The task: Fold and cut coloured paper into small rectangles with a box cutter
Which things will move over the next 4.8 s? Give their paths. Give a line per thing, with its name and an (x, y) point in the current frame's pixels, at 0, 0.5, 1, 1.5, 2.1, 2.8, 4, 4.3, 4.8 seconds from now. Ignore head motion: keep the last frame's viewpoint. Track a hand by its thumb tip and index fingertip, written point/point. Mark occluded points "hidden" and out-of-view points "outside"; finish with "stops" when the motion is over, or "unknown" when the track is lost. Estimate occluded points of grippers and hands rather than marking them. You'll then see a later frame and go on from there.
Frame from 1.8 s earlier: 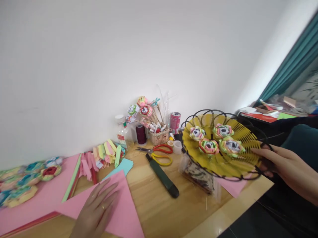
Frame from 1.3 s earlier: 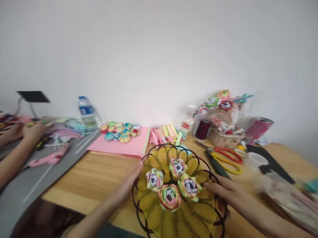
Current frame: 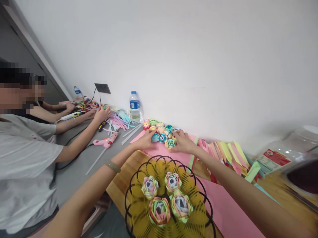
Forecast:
bunch of blue, red and yellow paper roses: (163, 139) (167, 141) (169, 141) (169, 163) (171, 205) (171, 205) hidden hidden hidden
bunch of peach, teal and white paper roses: (166, 130) (166, 130) (166, 130) (166, 130) (166, 130) (165, 130) (165, 203) stops
left hand: (157, 150)/(157, 129) (161, 152)/(167, 131) (166, 146)/(170, 136) (163, 174)/(171, 157) (143, 146)/(148, 144) (163, 132)/(164, 129) (146, 137)/(145, 121) unknown
right hand: (172, 142)/(172, 135) (170, 144)/(169, 136) (169, 144)/(169, 137) (166, 181)/(164, 156) (180, 145)/(180, 136) (166, 132)/(167, 127) (162, 136)/(163, 124) (155, 128)/(155, 122) (154, 129)/(154, 124)

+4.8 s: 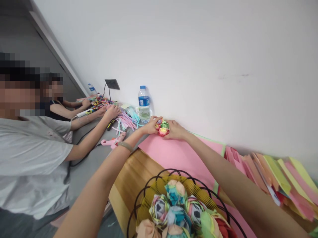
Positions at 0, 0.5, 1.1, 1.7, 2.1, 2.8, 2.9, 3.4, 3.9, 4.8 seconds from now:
yellow woven basket with black rim: (183, 216) (183, 216) (183, 216) (183, 216) (183, 216) (183, 216) (183, 216) (189, 237) (191, 217) (174, 143)
bunch of red, yellow and green paper roses: (162, 127) (163, 127) (178, 163) (181, 220) (189, 223) outside outside outside outside hidden
left hand: (157, 134)/(162, 118) (158, 132)/(162, 115) (164, 171)/(173, 131) (145, 198)/(153, 169) outside outside outside (141, 209)/(158, 184) (100, 181)/(125, 164) (191, 226)/(193, 221)
right hand: (165, 130)/(166, 124) (164, 130)/(164, 123) (181, 197)/(175, 151) (215, 194)/(194, 168) outside/(202, 202) outside outside/(192, 228) outside outside (230, 201)/(221, 193)

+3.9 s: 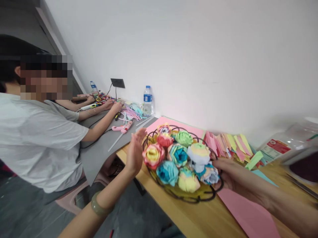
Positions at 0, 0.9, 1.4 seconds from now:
yellow woven basket with black rim: (182, 163) (172, 125) (172, 125)
left hand: (133, 133)/(144, 130) (182, 164)/(183, 163) (239, 228)/(246, 222)
right hand: (203, 164)/(207, 166) (203, 149)/(200, 149) outside

